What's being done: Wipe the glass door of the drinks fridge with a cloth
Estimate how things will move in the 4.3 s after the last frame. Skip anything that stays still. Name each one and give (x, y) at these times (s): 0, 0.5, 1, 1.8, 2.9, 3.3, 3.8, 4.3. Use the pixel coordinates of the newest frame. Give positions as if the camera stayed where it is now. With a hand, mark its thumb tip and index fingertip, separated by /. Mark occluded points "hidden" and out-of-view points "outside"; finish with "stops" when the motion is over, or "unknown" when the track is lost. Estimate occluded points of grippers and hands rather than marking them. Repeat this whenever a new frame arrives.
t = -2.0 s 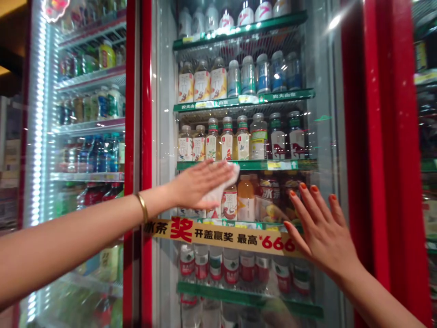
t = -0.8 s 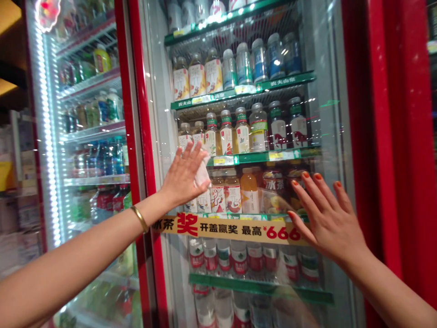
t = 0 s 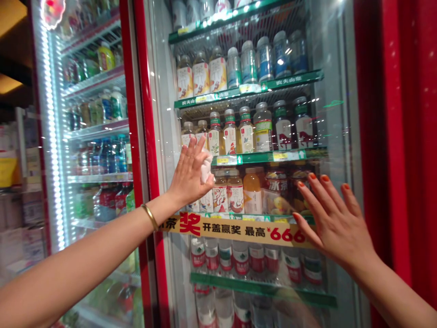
white cloth: (204, 165) (250, 176) (209, 143) (212, 131) (196, 112) (230, 113) (281, 73) (199, 179)
left hand: (212, 178)/(212, 151) (242, 185)/(264, 154) (217, 160)/(221, 127) (212, 143)/(214, 112) (218, 127)/(199, 95) (241, 137)/(237, 95) (301, 107)/(316, 55) (213, 196)/(199, 166)
right hand: (293, 214)/(301, 184) (293, 215)/(307, 186) (296, 216)/(308, 186) (295, 219)/(306, 187) (289, 218)/(307, 187) (293, 214)/(320, 186) (310, 218)/(340, 193) (284, 222)/(291, 197)

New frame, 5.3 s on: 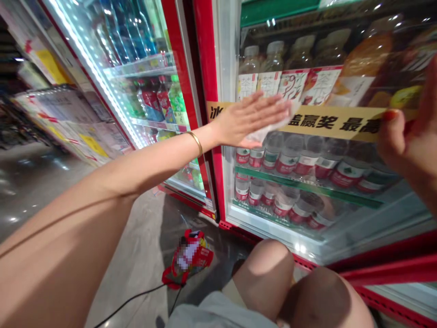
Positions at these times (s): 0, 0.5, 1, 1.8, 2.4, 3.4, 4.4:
white cloth: (273, 120) (243, 104) outside hidden outside outside (373, 187)
left hand: (270, 142)/(284, 104) (255, 129)/(265, 86) unknown

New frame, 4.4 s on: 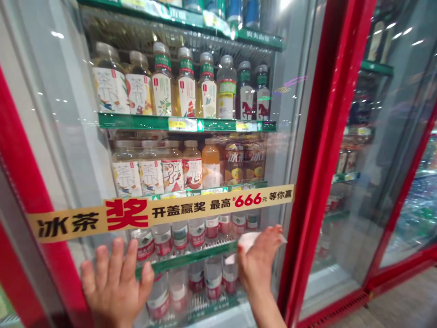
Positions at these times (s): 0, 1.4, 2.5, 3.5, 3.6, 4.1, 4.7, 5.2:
white cloth: (251, 242) (271, 232) (212, 257) (220, 250) (272, 231) (275, 218) (223, 206) (200, 248)
left hand: (148, 259)/(134, 244) (150, 260)/(136, 246) (151, 269)/(135, 255) stops
right hand: (229, 248)/(257, 233) (237, 244)/(266, 226) (191, 283)/(215, 249) (206, 267)/(220, 238) (243, 241)/(265, 223) (241, 227)/(266, 210) (200, 234)/(222, 203) (194, 264)/(198, 238)

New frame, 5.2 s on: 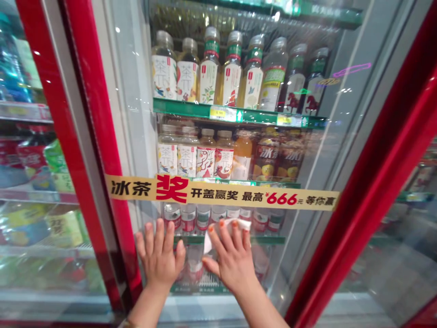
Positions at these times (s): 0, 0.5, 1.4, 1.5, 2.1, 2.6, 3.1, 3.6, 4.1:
white cloth: (224, 233) (217, 253) (230, 248) (241, 259) (303, 244) (311, 232) (316, 202) (277, 198) (206, 205)
left hand: (179, 239)/(171, 225) (180, 239)/(171, 225) (179, 240)/(170, 226) (179, 240)/(170, 226) (179, 240)/(171, 226) (180, 239)/(171, 226) (179, 240)/(170, 226) (180, 240)/(172, 226) (183, 255)/(158, 247)
right hand: (216, 246)/(224, 223) (214, 264)/(217, 242) (219, 260)/(238, 239) (221, 270)/(236, 249) (266, 240)/(294, 230) (270, 233)/(299, 221) (276, 213)/(307, 196) (245, 217)/(264, 198) (197, 232)/(195, 207)

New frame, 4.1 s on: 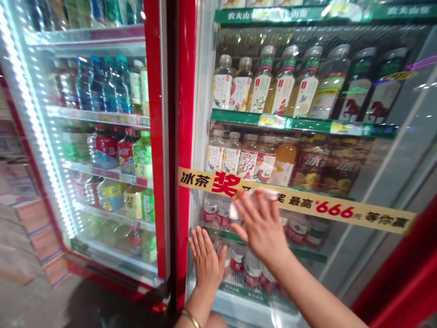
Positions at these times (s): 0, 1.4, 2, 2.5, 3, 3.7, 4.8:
white cloth: (250, 201) (233, 186) outside outside outside (380, 112) (342, 239)
left hand: (221, 244)/(204, 231) (213, 246)/(201, 231) (242, 155)/(240, 121) (241, 155)/(240, 120) (241, 156)/(229, 119) (239, 157)/(234, 121) (227, 211)/(227, 193)
right hand: (240, 224)/(242, 201) (227, 204)/(219, 175) (404, 93)/(412, 68) (371, 56)/(411, 16) (326, 49)/(343, 13) (321, 152)/(338, 113) (298, 240)/(337, 233)

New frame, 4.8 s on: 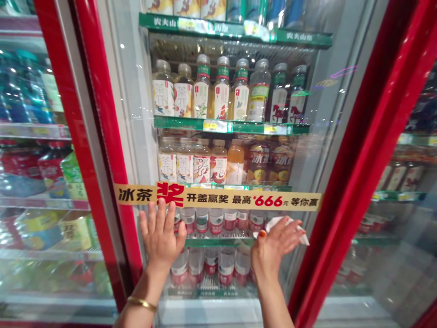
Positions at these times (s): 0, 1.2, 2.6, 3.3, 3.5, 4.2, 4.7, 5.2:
white cloth: (281, 228) (226, 209) (293, 83) (161, 155) (170, 41) (156, 89) (254, 119) (292, 157)
left hand: (181, 223)/(173, 207) (180, 223)/(173, 207) (185, 181)/(175, 155) (184, 184)/(138, 165) (185, 184)/(138, 166) (185, 184)/(153, 161) (184, 184)/(165, 158) (184, 185)/(166, 158)
right hand: (251, 236)/(277, 223) (220, 221)/(221, 191) (252, 130)/(259, 89) (168, 166)/(146, 154) (146, 97)/(133, 66) (154, 126)/(141, 97) (240, 160)/(232, 127) (259, 190)/(268, 159)

